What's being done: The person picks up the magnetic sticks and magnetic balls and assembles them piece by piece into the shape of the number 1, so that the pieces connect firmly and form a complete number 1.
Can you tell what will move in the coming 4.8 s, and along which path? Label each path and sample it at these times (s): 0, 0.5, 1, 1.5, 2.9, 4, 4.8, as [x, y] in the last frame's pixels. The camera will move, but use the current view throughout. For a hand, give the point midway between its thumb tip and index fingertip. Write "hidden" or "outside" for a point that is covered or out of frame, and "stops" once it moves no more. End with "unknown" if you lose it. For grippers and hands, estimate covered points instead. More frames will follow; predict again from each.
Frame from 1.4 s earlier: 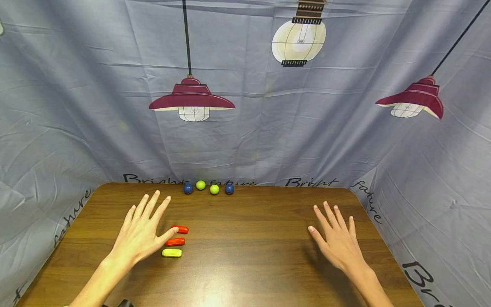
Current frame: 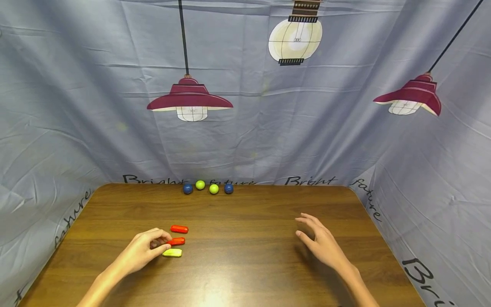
yellow-green magnetic stick: [173, 252] [173, 252] [172, 252] [172, 252] [182, 247] [208, 238] [222, 231]
left hand: [175, 245] [181, 252] [182, 252] [181, 253] [189, 249] [214, 238] [226, 230]
right hand: [301, 227] [297, 222] [287, 220] [281, 219] [265, 217] [258, 209] [250, 203]

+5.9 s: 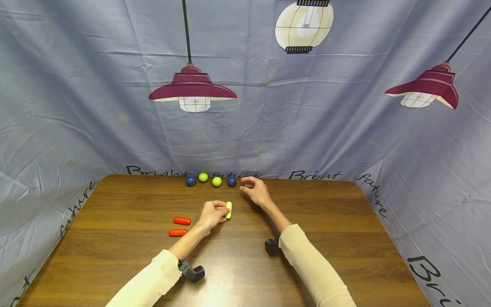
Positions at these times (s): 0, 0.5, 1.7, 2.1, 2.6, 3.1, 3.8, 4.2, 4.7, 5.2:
yellow-green magnetic stick: [229, 210] [229, 208] [229, 206] [229, 203] [230, 201] [234, 200] [239, 201] stops
blue magnetic ball: [232, 182] [232, 182] [231, 182] [231, 184] [232, 186] [236, 187] [240, 189] stops
left hand: [233, 209] [233, 207] [234, 205] [234, 201] [234, 199] [239, 199] [244, 200] stops
right hand: [245, 184] [241, 182] [236, 181] [235, 182] [237, 185] [241, 186] [246, 187] stops

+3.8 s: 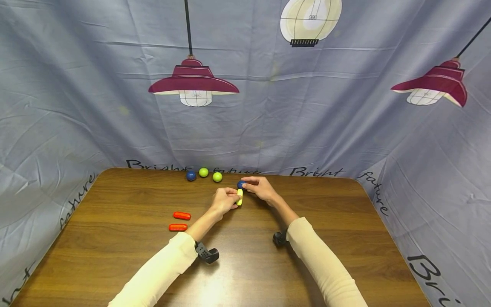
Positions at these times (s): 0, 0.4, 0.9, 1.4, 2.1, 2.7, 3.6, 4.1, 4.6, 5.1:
yellow-green magnetic stick: [239, 197] [242, 197] [243, 196] [243, 197] [243, 196] [252, 192] stops
blue magnetic ball: [241, 185] [243, 185] [243, 185] [243, 186] [243, 185] [249, 183] stops
left hand: [245, 196] [247, 196] [247, 195] [248, 195] [247, 195] [239, 191] [222, 181] [221, 178] stops
right hand: [247, 183] [248, 184] [248, 184] [247, 184] [249, 184] [254, 181] stops

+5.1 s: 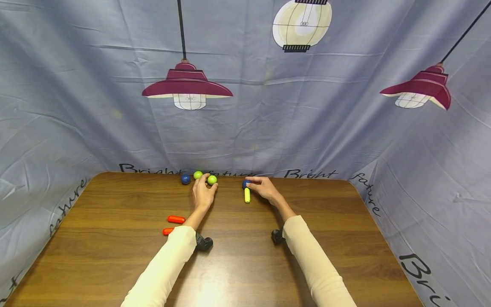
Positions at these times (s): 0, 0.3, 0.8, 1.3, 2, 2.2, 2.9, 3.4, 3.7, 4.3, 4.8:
yellow-green magnetic ball: [212, 180] [212, 180] [222, 185] [231, 193] [242, 199] [244, 203] stops
left hand: [217, 179] [218, 179] [226, 184] [236, 192] [247, 200] [249, 204] stops
right hand: [251, 182] [250, 182] [251, 182] [251, 181] [251, 182] [251, 182] [250, 182] [250, 182] [251, 180] [255, 186] [253, 201]

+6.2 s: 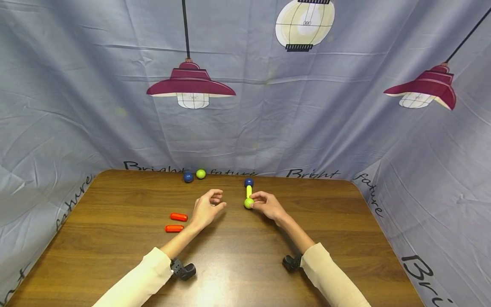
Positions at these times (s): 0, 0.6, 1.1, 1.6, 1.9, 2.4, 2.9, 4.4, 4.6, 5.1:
red magnetic stick: [175, 229] [175, 229] [175, 229] [175, 228] [175, 228] [183, 227] [204, 231] [245, 217] [247, 217] [249, 216]
left hand: [228, 199] [198, 209] [185, 223] [182, 230] [183, 230] [191, 229] [211, 233] [249, 216] [252, 216] [254, 215]

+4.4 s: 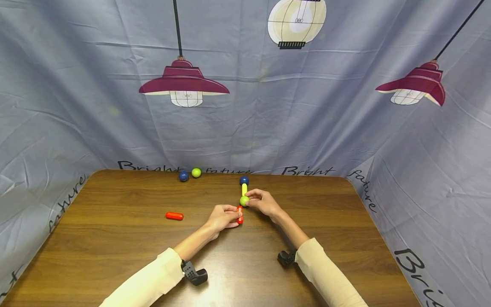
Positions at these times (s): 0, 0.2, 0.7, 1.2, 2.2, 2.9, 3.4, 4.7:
left hand: [245, 214] [247, 214] [249, 212] [250, 212] [251, 212] [250, 212] [239, 206] [200, 171]

